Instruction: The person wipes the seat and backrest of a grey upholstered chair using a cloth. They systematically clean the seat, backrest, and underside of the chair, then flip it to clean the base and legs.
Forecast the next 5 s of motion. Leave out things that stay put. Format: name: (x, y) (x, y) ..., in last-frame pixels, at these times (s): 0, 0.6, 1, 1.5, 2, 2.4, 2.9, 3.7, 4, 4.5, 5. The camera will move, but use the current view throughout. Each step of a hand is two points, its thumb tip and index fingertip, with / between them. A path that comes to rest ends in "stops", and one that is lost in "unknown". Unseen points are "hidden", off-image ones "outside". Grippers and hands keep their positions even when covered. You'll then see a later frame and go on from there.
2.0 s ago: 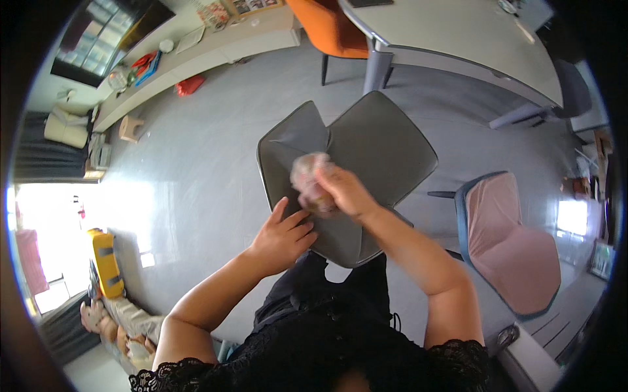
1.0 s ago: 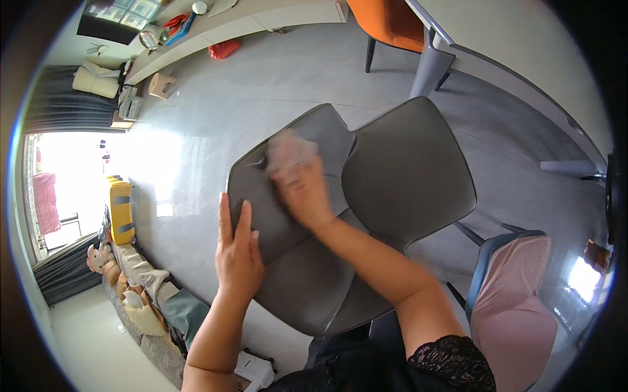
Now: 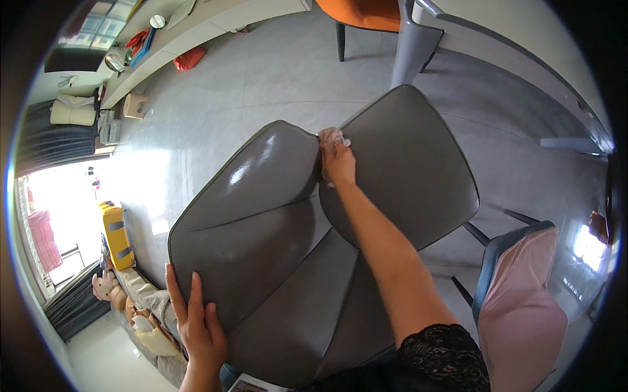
crumpled pinkish-grey cloth: (332, 140) (307, 204) (270, 213) (329, 189) (272, 295) (322, 233) (340, 237) (277, 368) (316, 337) (355, 251) (347, 219)
left hand: (201, 308)/(193, 274) (203, 305)/(195, 274) (203, 304)/(191, 273) (202, 302)/(194, 270) (194, 305)/(190, 276) (200, 302)/(191, 272) (199, 300)/(193, 270) (201, 289)/(187, 262) (205, 293)/(185, 265) (277, 340)/(241, 319) (277, 342)/(238, 318)
right hand: (327, 143)/(333, 141) (299, 223)/(296, 218) (275, 230)/(267, 221) (326, 203)/(324, 191) (292, 302)/(272, 299) (326, 251)/(318, 242) (339, 252)/(329, 240) (293, 376)/(275, 371) (320, 351)/(318, 339) (355, 246)/(345, 233) (351, 239)/(343, 230)

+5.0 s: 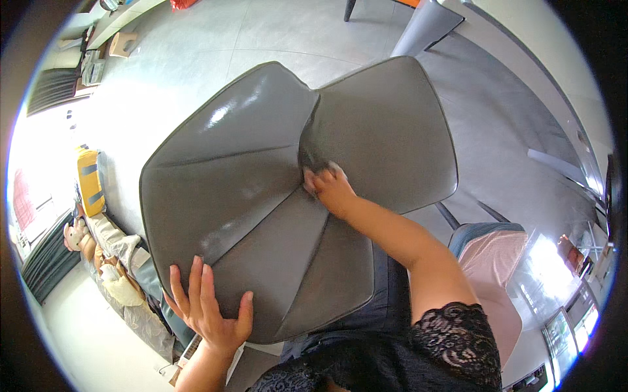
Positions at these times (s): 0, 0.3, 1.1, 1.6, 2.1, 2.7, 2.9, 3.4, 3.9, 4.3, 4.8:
crumpled pinkish-grey cloth: (322, 174) (330, 119) (333, 138) (402, 194) (336, 181) (338, 187) (362, 198) (399, 167) (409, 181) (392, 203) (352, 139)
left hand: (242, 294)/(205, 267) (239, 294)/(202, 266) (241, 292)/(204, 263) (244, 294)/(213, 268) (240, 292)/(213, 266) (346, 320)/(353, 274) (337, 312)/(346, 274) (372, 283)/(374, 260) (351, 283)/(349, 266) (356, 275)/(352, 258) (352, 278)/(345, 268)
right hand: (323, 194)/(316, 184) (336, 135)/(336, 125) (310, 150)/(312, 129) (389, 215)/(385, 205) (327, 206)/(322, 189) (336, 207)/(327, 191) (366, 221)/(357, 200) (390, 183)/(382, 173) (403, 196)/(393, 186) (394, 211)/(389, 197) (367, 152)/(342, 121)

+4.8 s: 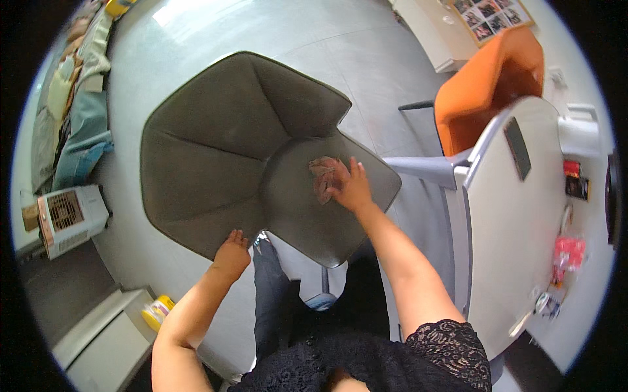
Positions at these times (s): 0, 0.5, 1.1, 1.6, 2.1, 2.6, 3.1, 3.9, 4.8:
crumpled pinkish-grey cloth: (328, 177) (349, 134) (343, 173) (308, 141) (312, 145) (277, 131) (217, 143) (244, 195) (154, 212)
left hand: (244, 257)/(245, 247) (317, 249)/(310, 225) (319, 243)/(306, 224) (323, 243)/(310, 224) (322, 242)/(308, 224) (323, 244)/(309, 225) (322, 242)/(308, 224) (322, 237)/(313, 221) (308, 234)/(293, 206)
right hand: (328, 193)/(334, 162) (349, 144)/(347, 133) (342, 189)/(339, 180) (308, 151)/(301, 141) (321, 153)/(312, 145) (288, 144)/(276, 140) (238, 155)/(219, 154) (247, 205)/(238, 200) (176, 222)/(159, 221)

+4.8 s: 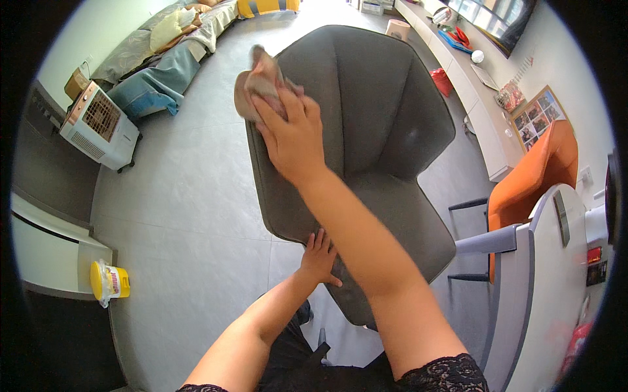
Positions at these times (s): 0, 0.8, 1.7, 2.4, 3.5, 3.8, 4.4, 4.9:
crumpled pinkish-grey cloth: (263, 88) (315, 154) (340, 53) (362, 38) (411, 126) (431, 89) (432, 109) (409, 99)
right hand: (266, 122)/(258, 100) (305, 167)/(301, 149) (334, 76)/(328, 59) (361, 62)/(347, 42) (402, 139)/(400, 121) (443, 115)/(433, 98) (431, 126)/(428, 115) (415, 116)/(409, 102)

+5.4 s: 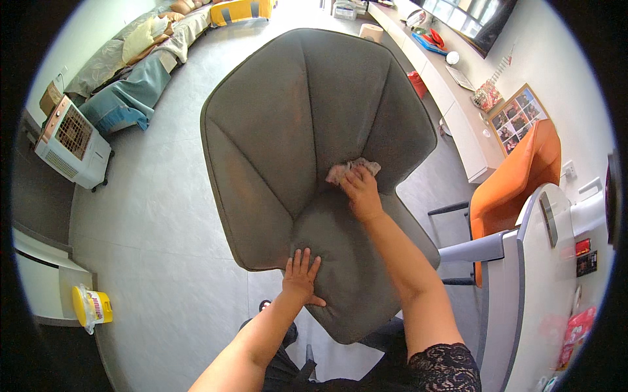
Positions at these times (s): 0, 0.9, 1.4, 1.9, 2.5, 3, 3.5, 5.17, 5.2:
crumpled pinkish-grey cloth: (351, 171) (255, 107) (279, 199) (303, 207) (315, 182) (316, 192) (302, 131) (361, 171) (360, 176)
right hand: (349, 189)/(340, 178) (255, 135)/(248, 109) (281, 205)/(281, 180) (306, 208)/(304, 196) (311, 189)/(312, 172) (311, 196)/(313, 181) (305, 126)/(307, 107) (352, 184)/(355, 166) (352, 187)/(354, 170)

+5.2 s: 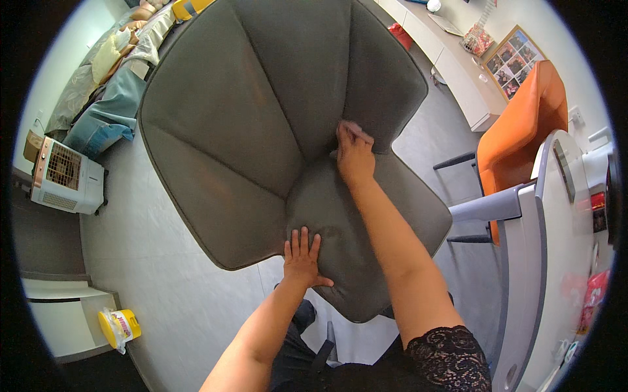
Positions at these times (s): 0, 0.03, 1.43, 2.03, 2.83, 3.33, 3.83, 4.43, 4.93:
crumpled pinkish-grey cloth: (350, 133) (350, 139) (313, 185) (307, 183) (362, 154) (392, 152) (400, 153) (449, 212) (377, 308)
left hand: (332, 283)/(314, 235) (332, 283)/(314, 235) (332, 284)/(314, 237) (332, 285)/(316, 238) (331, 285)/(312, 235) (330, 284)/(312, 234) (328, 285)/(308, 235) (325, 283)/(308, 233) (335, 284)/(332, 251)
right hand: (343, 149)/(342, 130) (343, 152)/(343, 134) (298, 191)/(303, 181) (295, 194)/(301, 182) (372, 165)/(363, 153) (392, 161)/(392, 154) (392, 156)/(392, 152) (442, 219)/(447, 219) (372, 306)/(376, 298)

